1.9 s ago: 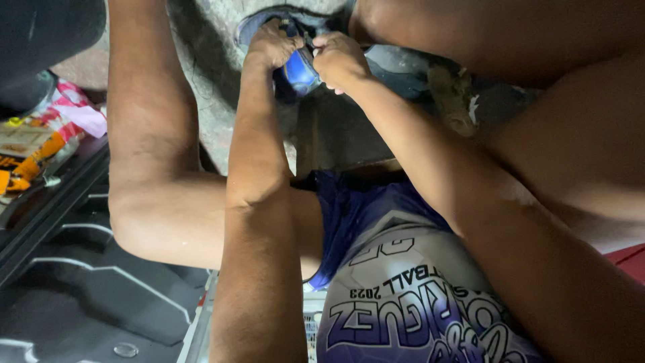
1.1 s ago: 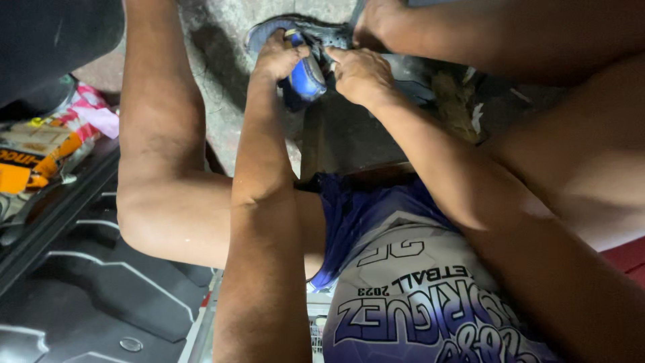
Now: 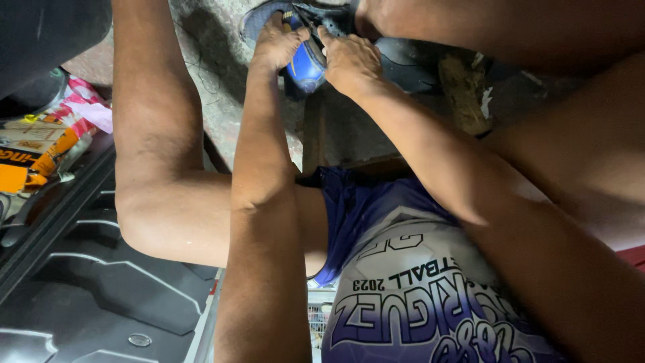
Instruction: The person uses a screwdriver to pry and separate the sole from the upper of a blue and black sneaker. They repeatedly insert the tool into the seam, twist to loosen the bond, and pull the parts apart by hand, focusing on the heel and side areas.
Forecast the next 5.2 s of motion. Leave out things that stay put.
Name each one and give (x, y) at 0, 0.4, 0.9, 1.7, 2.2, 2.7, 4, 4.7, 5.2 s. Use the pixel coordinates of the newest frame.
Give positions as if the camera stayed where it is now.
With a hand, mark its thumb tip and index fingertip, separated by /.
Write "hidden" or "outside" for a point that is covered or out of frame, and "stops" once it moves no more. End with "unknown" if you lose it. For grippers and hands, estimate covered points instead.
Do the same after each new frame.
blue and black sneaker: (298, 48) (300, 51) (311, 52) (244, 167) (239, 294) (249, 307) (269, 252) (272, 231) (273, 226)
yellow and black screwdriver: (316, 38) (314, 43) (321, 40) (260, 61) (250, 254) (262, 289) (254, 221) (254, 196) (251, 201)
left hand: (306, 32)/(280, 15) (304, 38)/(283, 18) (316, 35)/(290, 21) (247, 170)/(211, 153) (270, 301)/(218, 300) (259, 307)/(235, 305) (269, 247)/(251, 247) (335, 263)/(237, 213) (296, 230)/(239, 207)
right hand: (330, 52)/(320, 26) (324, 56)/(319, 34) (327, 48)/(322, 34) (267, 140)/(258, 57) (272, 278)/(224, 250) (288, 292)/(239, 300) (276, 235)/(241, 213) (272, 213)/(233, 182) (269, 217)/(232, 189)

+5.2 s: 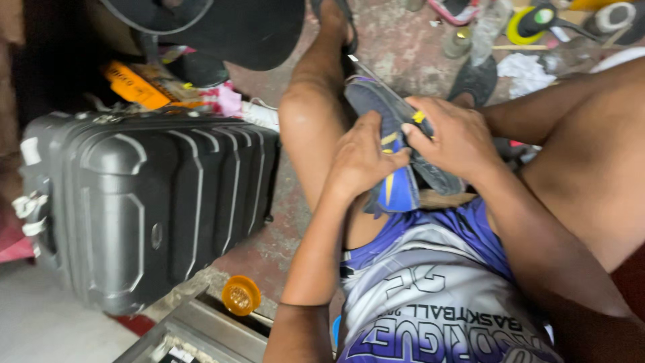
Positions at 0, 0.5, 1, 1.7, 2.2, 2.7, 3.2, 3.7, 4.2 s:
blue and black sneaker: (393, 143) (391, 143) (396, 142) (399, 150) (402, 153) (386, 140) (389, 115) (394, 126) (401, 136)
yellow and black screwdriver: (411, 111) (422, 116) (425, 109) (414, 115) (411, 118) (433, 96) (574, 177) (598, 179) outside
left hand: (406, 152)/(380, 125) (396, 151)/(387, 119) (400, 140)/(385, 110) (415, 153)/(375, 130) (410, 143)/(378, 129) (389, 123)/(369, 125) (383, 100)/(365, 104) (383, 108)/(372, 111) (400, 121)/(374, 125)
right hand: (407, 129)/(410, 99) (411, 150)/(412, 97) (423, 134)/(424, 96) (419, 138)/(411, 112) (414, 139)/(408, 113) (421, 115)/(431, 86) (557, 203)/(567, 163) (573, 193)/(582, 177) outside

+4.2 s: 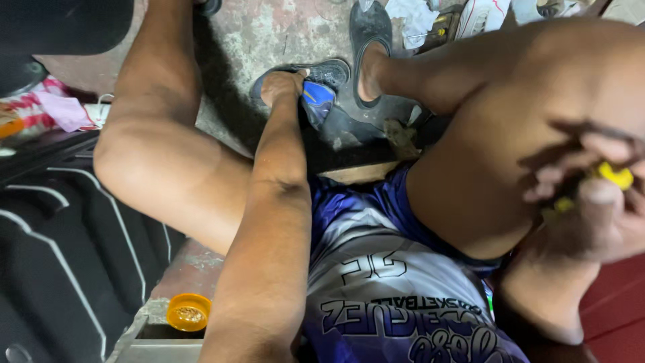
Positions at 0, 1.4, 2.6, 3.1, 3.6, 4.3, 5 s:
blue and black sneaker: (312, 89) (304, 105) (306, 105) (304, 103) (300, 102) (301, 108) (310, 106)
yellow and black screwdriver: (610, 171) (335, 96) (332, 77) (330, 95) (327, 93) (322, 90) (339, 86)
left hand: (306, 70)/(278, 81) (308, 97)/(299, 89) (313, 95)/(307, 82) (308, 95)/(309, 91) (308, 90)/(307, 88) (310, 99)/(310, 91) (317, 95)/(309, 94)
right hand: (603, 192)/(581, 169) (344, 108)/(340, 98) (335, 79)/(330, 75) (338, 105)/(330, 91) (336, 106)/(329, 94) (319, 98)/(312, 89) (348, 101)/(342, 89)

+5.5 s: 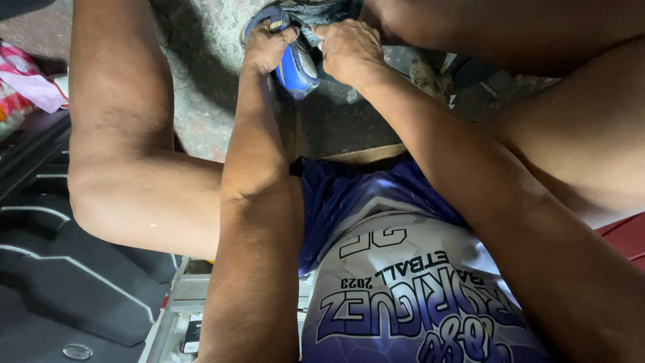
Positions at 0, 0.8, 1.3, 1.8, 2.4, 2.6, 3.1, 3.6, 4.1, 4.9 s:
blue and black sneaker: (290, 50) (291, 55) (279, 39) (288, 42) (288, 45) (289, 46) (297, 47) (293, 50) (293, 54) (291, 58)
yellow and black screwdriver: (310, 28) (306, 35) (303, 39) (308, 32) (307, 33) (307, 36) (311, 37) (315, 38) (312, 41) (309, 44)
left hand: (294, 30)/(286, 26) (293, 39)/(286, 26) (278, 18)/(277, 18) (292, 19)/(287, 21) (290, 19)/(287, 20) (291, 18)/(286, 16) (300, 30)/(289, 22) (301, 28)/(284, 21) (295, 36)/(290, 26) (295, 51)/(291, 35)
right hand: (325, 46)/(315, 28) (308, 42)/(301, 20) (328, 61)/(314, 35) (319, 46)/(310, 22) (318, 44)/(311, 21) (317, 47)/(309, 25) (322, 29)/(317, 7) (320, 41)/(312, 21) (318, 48)/(312, 28) (313, 41)/(306, 23)

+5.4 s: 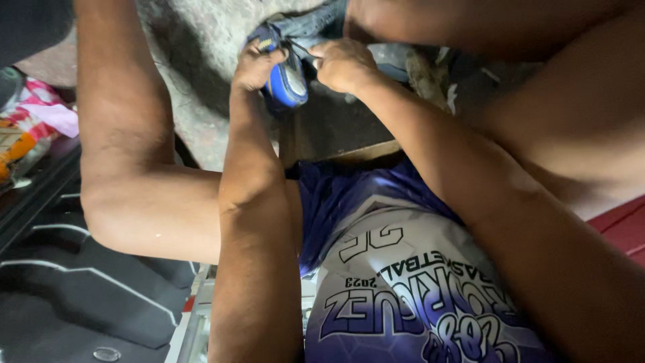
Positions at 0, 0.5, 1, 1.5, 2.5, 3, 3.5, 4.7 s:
blue and black sneaker: (282, 66) (290, 60) (291, 65) (300, 59) hidden hidden hidden outside
yellow and black screwdriver: (310, 56) (309, 63) (314, 64) (337, 57) (329, 46) (320, 43) (313, 36) (326, 18)
left hand: (285, 53)/(283, 45) (290, 48)/(280, 36) (293, 55)/(284, 51) (256, 53)/(241, 49) unknown
right hand: (318, 69)/(310, 57) (319, 73)/(311, 57) (320, 70)/(314, 55) (325, 48)/(319, 45) (334, 39)/(323, 40) (336, 47)/(324, 37) (331, 44)/(338, 50) (329, 31)/(336, 29)

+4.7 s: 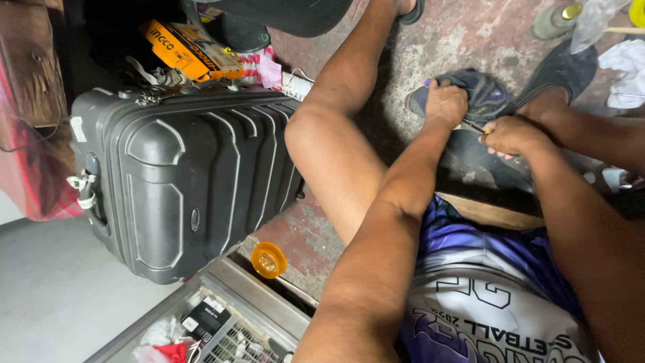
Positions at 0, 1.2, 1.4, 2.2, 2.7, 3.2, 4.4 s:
blue and black sneaker: (466, 97) (420, 88) (413, 96) (389, 140) (367, 159) (428, 162) (491, 139)
yellow and black screwdriver: (484, 130) (581, 99) (562, 99) (534, 102) (536, 126) (519, 125) (566, 120)
left hand: (462, 99)/(459, 102) (389, 104)/(398, 85) (375, 121)/(387, 99) (357, 188)/(365, 147) (385, 194)/(390, 180) (446, 221)/(445, 202) (494, 219)/(483, 178)
right hand: (481, 138)/(483, 141) (529, 124)/(560, 93) (526, 125)/(539, 96) (523, 127)/(538, 131) (484, 150)/(515, 126) (484, 133)/(515, 107) (534, 115)/(562, 80)

